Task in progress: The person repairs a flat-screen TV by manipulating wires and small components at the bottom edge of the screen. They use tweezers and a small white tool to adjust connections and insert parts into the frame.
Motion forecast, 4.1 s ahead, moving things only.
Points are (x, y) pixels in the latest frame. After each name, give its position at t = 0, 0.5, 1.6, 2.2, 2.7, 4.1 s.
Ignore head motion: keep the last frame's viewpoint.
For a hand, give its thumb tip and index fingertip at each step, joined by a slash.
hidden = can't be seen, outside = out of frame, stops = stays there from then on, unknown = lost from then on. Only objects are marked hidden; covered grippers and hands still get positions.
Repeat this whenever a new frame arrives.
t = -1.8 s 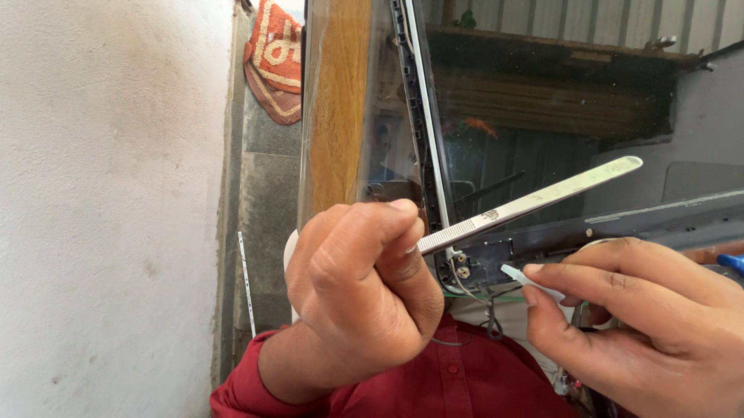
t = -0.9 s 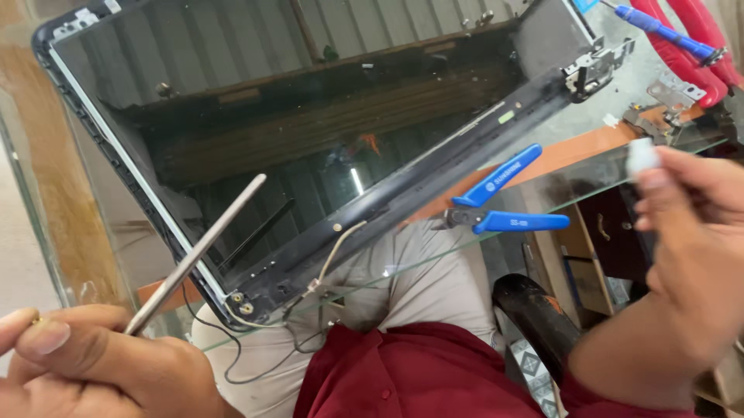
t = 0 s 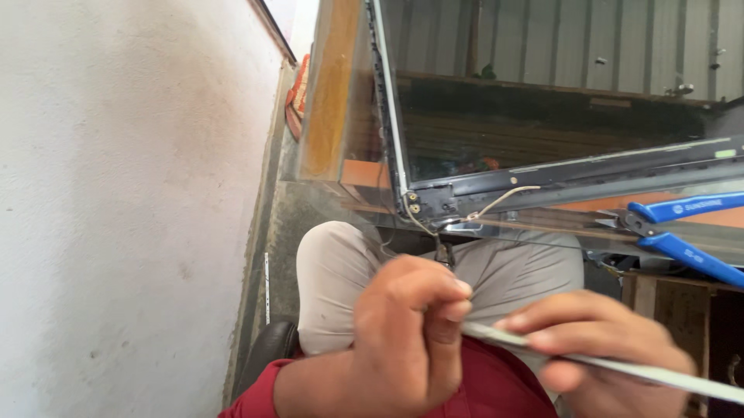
metal tweezers: (599, 362) (626, 291) (588, 300) (591, 278) (592, 276) (573, 316)
left hand: (463, 294)/(456, 285) (424, 269)/(413, 262) (444, 257)/(442, 251) (446, 241)/(451, 236) (451, 245)/(459, 240) (442, 284)/(447, 265)
right hand: (555, 373)/(545, 330) (677, 306)/(653, 280) (609, 311)/(616, 290) (600, 298)/(612, 273) (602, 296)/(614, 278) (567, 323)/(599, 302)

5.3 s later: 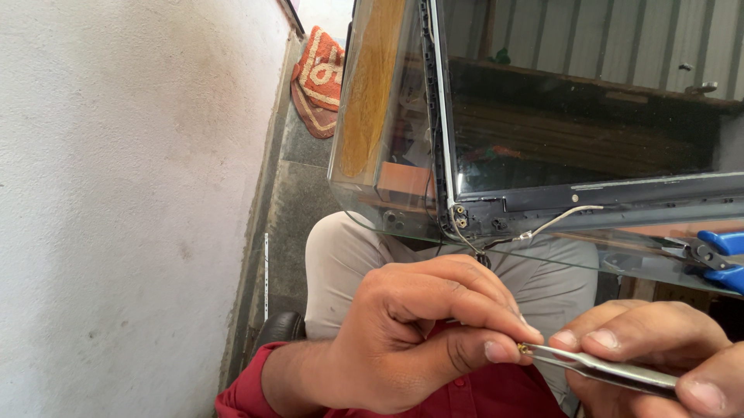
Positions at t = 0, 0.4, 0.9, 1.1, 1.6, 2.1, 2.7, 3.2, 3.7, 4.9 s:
metal tweezers: (639, 379) (661, 353) (610, 296) (604, 288) (607, 307) (586, 305) (599, 314) (608, 319) (617, 313) (618, 315)
small brass threaded insert: (523, 347) (551, 319) (511, 231) (514, 227) (518, 241) hidden hidden hidden hidden hidden
left hand: (505, 356)/(524, 336) (483, 321)/(497, 295) (461, 250)/(475, 216) (464, 233)/(472, 198) (458, 231)/(471, 202) (476, 231)/(492, 201) (488, 217)/(499, 210) (486, 227)/(501, 217) (485, 231)/(497, 208) (490, 233)/(509, 223)
right hand: (637, 402)/(683, 376) (661, 352)/(678, 334) (571, 283)/(616, 281) (564, 283)/(599, 263) (586, 325)/(617, 295) (552, 310)/(581, 304) (571, 311)/(631, 300) (586, 310)/(648, 311) (583, 301)/(637, 307) (579, 306)/(636, 310)

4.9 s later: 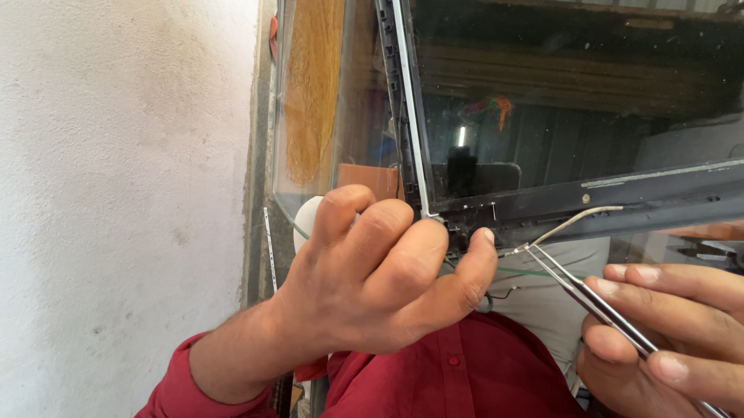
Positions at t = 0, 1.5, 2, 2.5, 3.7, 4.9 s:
metal tweezers: (628, 332) (637, 310) (607, 309) (598, 308) (607, 322) (644, 368)
left hand: (472, 253)/(494, 244) (446, 245)/(460, 223) (447, 244)/(444, 234) (456, 242)/(453, 225) (482, 244)/(477, 234) (466, 254)/(471, 248)
right hand: (583, 316)/(651, 331) (646, 306)/(627, 268) (664, 336)/(611, 287) (570, 288)/(632, 298) (543, 277)/(635, 307) (552, 306)/(651, 323)

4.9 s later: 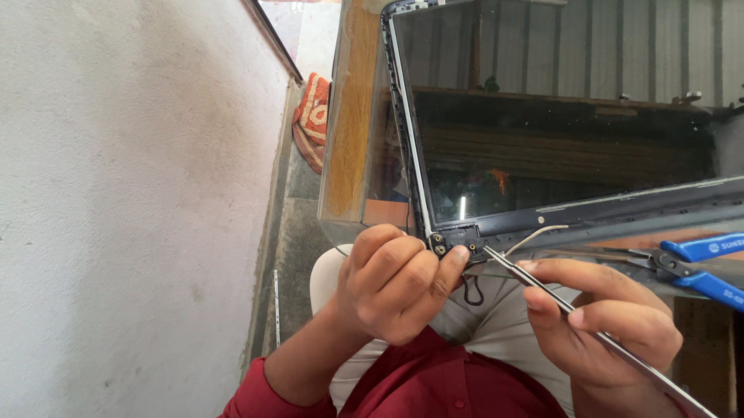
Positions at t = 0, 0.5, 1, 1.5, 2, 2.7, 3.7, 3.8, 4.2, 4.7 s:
metal tweezers: (595, 330) (569, 307) (561, 301) (568, 308) (583, 279) (558, 254) (566, 268) (570, 263) (583, 235) (602, 239)
left hand: (460, 256)/(462, 247) (463, 250)/(477, 238) (459, 241)/(472, 236) (454, 243)/(461, 246) (458, 247)/(469, 244) (449, 238)/(444, 247) (456, 232)/(441, 251) (456, 233)/(442, 251) (464, 237)/(455, 249) (461, 246)/(466, 247)
right hand: (527, 294)/(593, 294) (523, 296)/(585, 292) (532, 300)/(567, 293) (533, 290)/(556, 276) (539, 271)/(552, 254) (500, 249)/(523, 232) (507, 267)/(541, 227) (508, 263)/(537, 228) (565, 233)/(566, 225) (565, 232)/(573, 216)

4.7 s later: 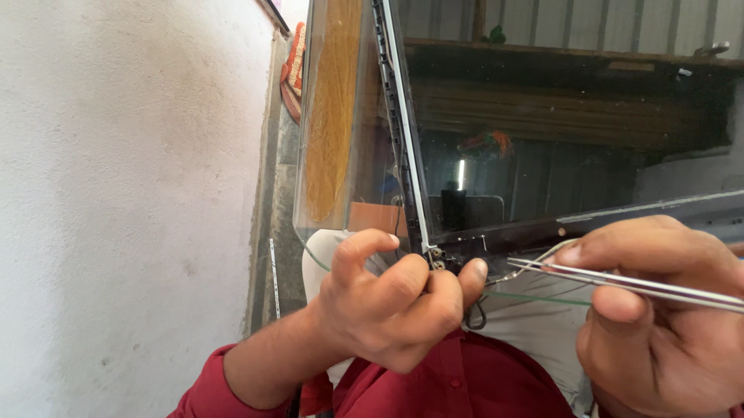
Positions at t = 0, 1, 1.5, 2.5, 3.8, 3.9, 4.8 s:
metal tweezers: (639, 286) outside outside hidden hidden hidden hidden
small white glue tube: hidden outside outside hidden (521, 279) (519, 278) (528, 284)
left hand: (461, 266)/(467, 269) (436, 297)/(449, 274) (449, 300)/(456, 281) (473, 317)/(474, 301) (430, 281)/(440, 270) (430, 280)/(439, 271) (423, 288)/(437, 274)
right hand: (595, 280)/(601, 244) outside outside unknown

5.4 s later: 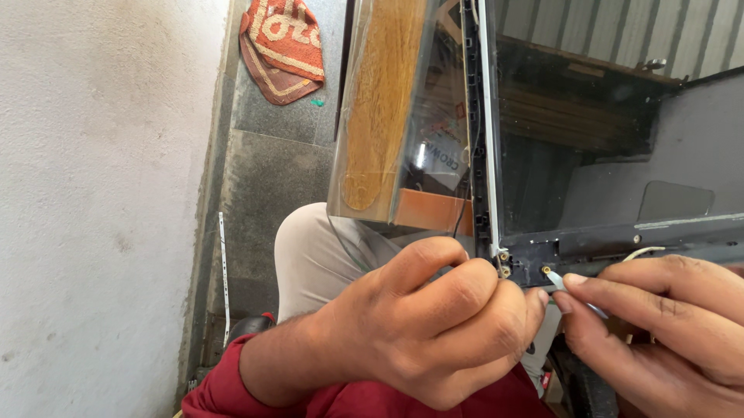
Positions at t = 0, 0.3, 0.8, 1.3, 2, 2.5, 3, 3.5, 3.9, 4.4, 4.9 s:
small white glue tube: (570, 290) (578, 295) (655, 336) outside outside stops
wooden drawer with metal handle: (524, 256) (524, 256) (524, 256) (524, 256) (524, 256) (479, 231) (490, 227) stops
left hand: (513, 301)/(528, 289) (516, 304)/(527, 289) (523, 310)/(552, 305) (495, 370)/(501, 322) outside (502, 302)/(503, 301) (500, 189)/(495, 184) (532, 177)/(522, 171) (537, 180)/(528, 175) (520, 277)/(525, 275) (515, 315)/(517, 298)
right hand: (562, 305)/(563, 305) (556, 309)/(569, 294) (652, 337)/(700, 335) outside (627, 369)/(635, 364) (532, 194)/(549, 192) (561, 190)/(574, 189) (568, 201)/(588, 198) (597, 226)/(601, 228) (534, 290)/(548, 284) (526, 310)/(534, 311)

